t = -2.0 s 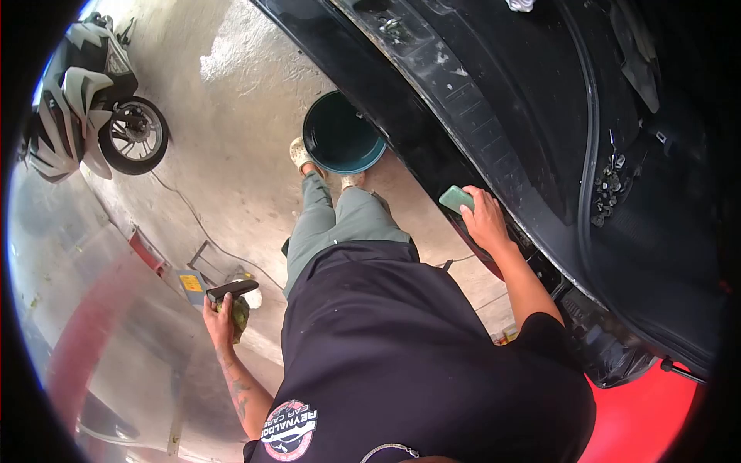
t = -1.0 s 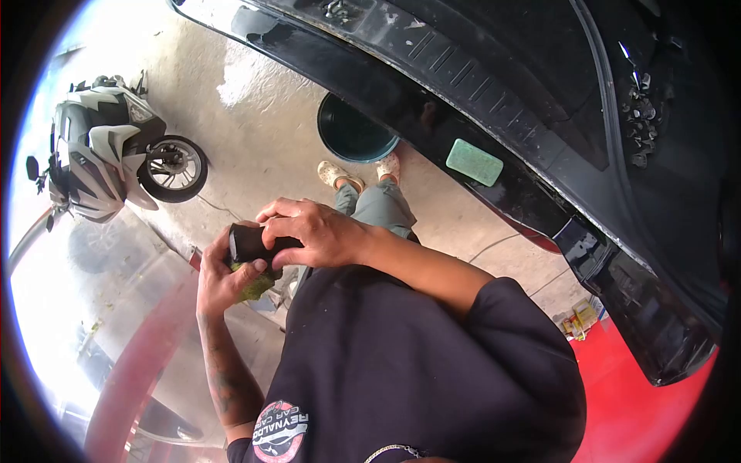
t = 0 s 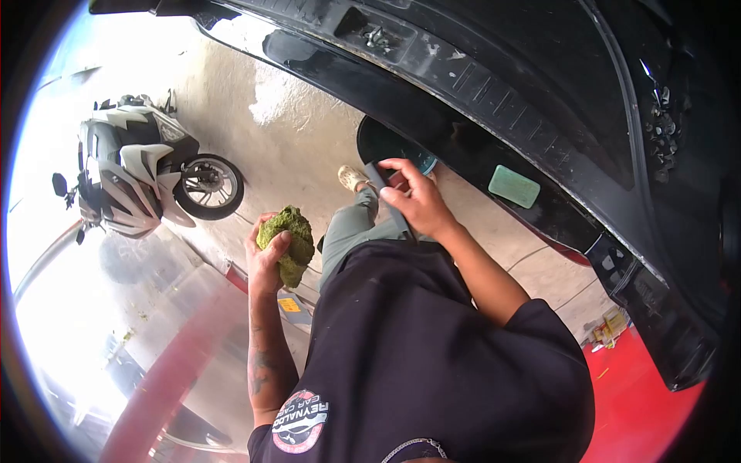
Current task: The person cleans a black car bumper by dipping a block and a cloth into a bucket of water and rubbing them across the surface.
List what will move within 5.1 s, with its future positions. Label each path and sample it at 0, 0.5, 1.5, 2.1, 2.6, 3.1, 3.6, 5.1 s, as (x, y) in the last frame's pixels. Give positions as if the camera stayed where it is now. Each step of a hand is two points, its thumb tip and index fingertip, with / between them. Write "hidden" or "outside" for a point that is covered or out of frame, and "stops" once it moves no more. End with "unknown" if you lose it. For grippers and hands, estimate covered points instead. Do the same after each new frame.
black sanding block with grey sandpaper: (388, 197) (383, 190) (373, 209) (374, 208) (362, 198) (351, 96) (341, 94) (343, 87)
olive green cloth: (287, 243) (248, 159) (328, 118) (329, 116) (344, 86) (265, 142) (240, 166) (222, 174)
left hand: (286, 234)/(286, 218) (256, 151)/(261, 134) (327, 126)/(347, 80) (325, 125)/(350, 80) (348, 91)/(358, 74) (267, 146)/(270, 137) (242, 171)/(243, 161) (224, 179)/(223, 170)
right hand: (384, 194)/(380, 166) (396, 177)/(407, 158) (386, 200)/(394, 195) (388, 199)/(398, 194) (370, 188)/(379, 182) (343, 106)/(354, 88) (334, 105)/(341, 92) (337, 98)/(345, 85)

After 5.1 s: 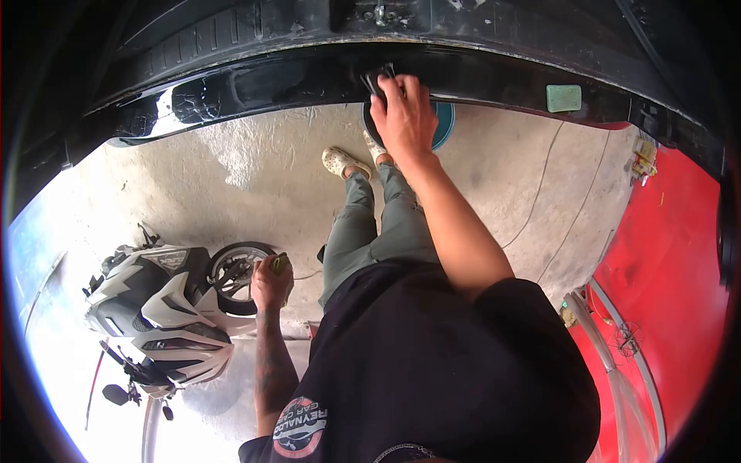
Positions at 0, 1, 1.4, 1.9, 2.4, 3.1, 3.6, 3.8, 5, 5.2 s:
black sanding block with grey sandpaper: (379, 84) (352, 105) (357, 104) (373, 84) (437, 175) (420, 103) (411, 102) (406, 75) (403, 74) (398, 75)
olive green cloth: (279, 263) (279, 262) (279, 267) (280, 262) (296, 116) (288, 130) (288, 324) (284, 323) (207, 279) (196, 280)
left hand: (287, 266)/(277, 257) (286, 265)/(275, 257) (288, 269)/(276, 262) (289, 264)/(277, 256) (311, 118)/(274, 98) (299, 138)/(286, 120) (297, 325)/(286, 318) (293, 326)/(284, 321) (214, 283)/(205, 274) (199, 275)/(191, 266)
right hand: (377, 100)/(382, 80) (344, 116)/(355, 99) (346, 115)/(361, 97) (364, 92)/(379, 75) (430, 176)/(441, 156) (416, 118)/(425, 93) (408, 111)/(413, 91) (405, 92)/(411, 72) (398, 89)/(407, 70) (393, 90)/(405, 72)

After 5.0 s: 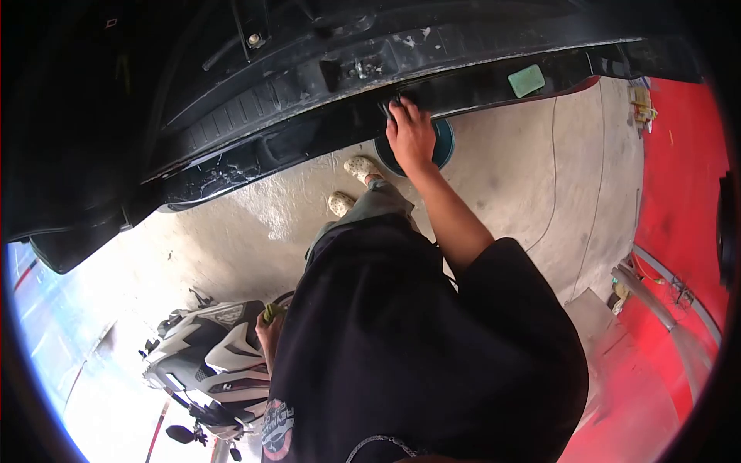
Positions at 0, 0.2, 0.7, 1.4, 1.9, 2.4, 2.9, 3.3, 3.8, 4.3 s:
black sanding block with grey sandpaper: (390, 110) (387, 112) (383, 117) (367, 135) (352, 130) (350, 121) (367, 135) (376, 132) (379, 116) (390, 108)
left hand: (277, 314)/(267, 309) (262, 310)/(253, 304) (278, 311)/(269, 307) (278, 311)/(269, 306) (285, 312)/(276, 306) stops
right hand: (391, 122)/(392, 106) (388, 124)/(391, 108) (381, 128)/(384, 113) (366, 146)/(368, 130) (350, 140)/(354, 124) (348, 130)/(354, 113) (362, 144)/(369, 128) (371, 139)/(378, 122) (374, 123)/(382, 107) (386, 114)/(394, 99)

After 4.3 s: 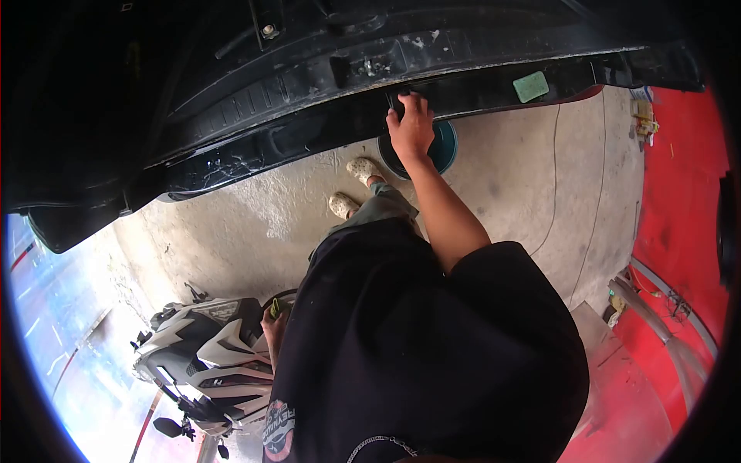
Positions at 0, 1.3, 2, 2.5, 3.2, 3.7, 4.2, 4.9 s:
black sanding block with grey sandpaper: (397, 106) (405, 115) (397, 112) (395, 122) (377, 114) (369, 122) (363, 137) (343, 127)
right hand: (392, 112)/(401, 98) (411, 130)/(411, 115) (402, 126)/(402, 111) (397, 133)/(398, 117) (377, 125)/(380, 108) (370, 132)/(372, 116) (362, 145)/(363, 130) (342, 136)/(346, 120)

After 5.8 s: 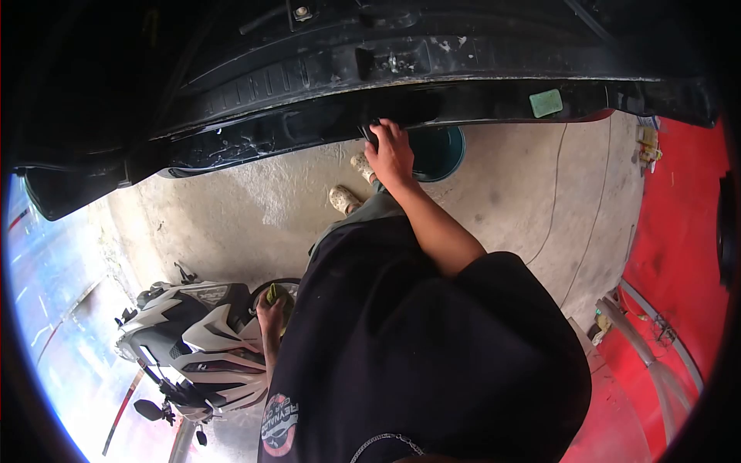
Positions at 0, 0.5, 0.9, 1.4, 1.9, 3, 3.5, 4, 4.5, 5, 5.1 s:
black sanding block with grey sandpaper: (372, 134) (379, 130) (387, 131) (388, 116) (392, 108) (414, 127) (411, 108) (411, 107) (440, 158) (412, 124) (411, 114)
right hand: (369, 144)/(373, 127) (377, 138)/(381, 122) (386, 140)/(390, 123) (387, 125)/(391, 108) (389, 119)/(395, 103) (411, 134)/(417, 117) (410, 115)/(415, 99) (409, 120)/(415, 103) (448, 136)/(435, 119) (407, 135)/(416, 116) (407, 126)/(414, 109)

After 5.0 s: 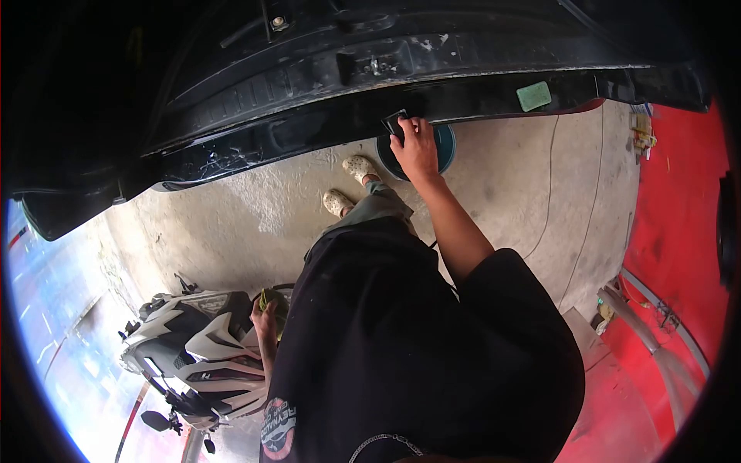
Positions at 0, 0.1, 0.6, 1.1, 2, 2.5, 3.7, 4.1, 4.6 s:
black sanding block with grey sandpaper: (397, 126) (395, 116) (396, 113) (397, 123) (378, 119) (369, 114) (392, 110) (350, 139) (341, 123)
right hand: (393, 137)/(401, 118) (392, 129)/(398, 111) (393, 125)/(399, 108) (392, 133)/(401, 117) (371, 128)/(381, 110) (361, 119)/(373, 104) (380, 113)/(393, 101) (345, 147)/(354, 130) (335, 130)/(346, 114)

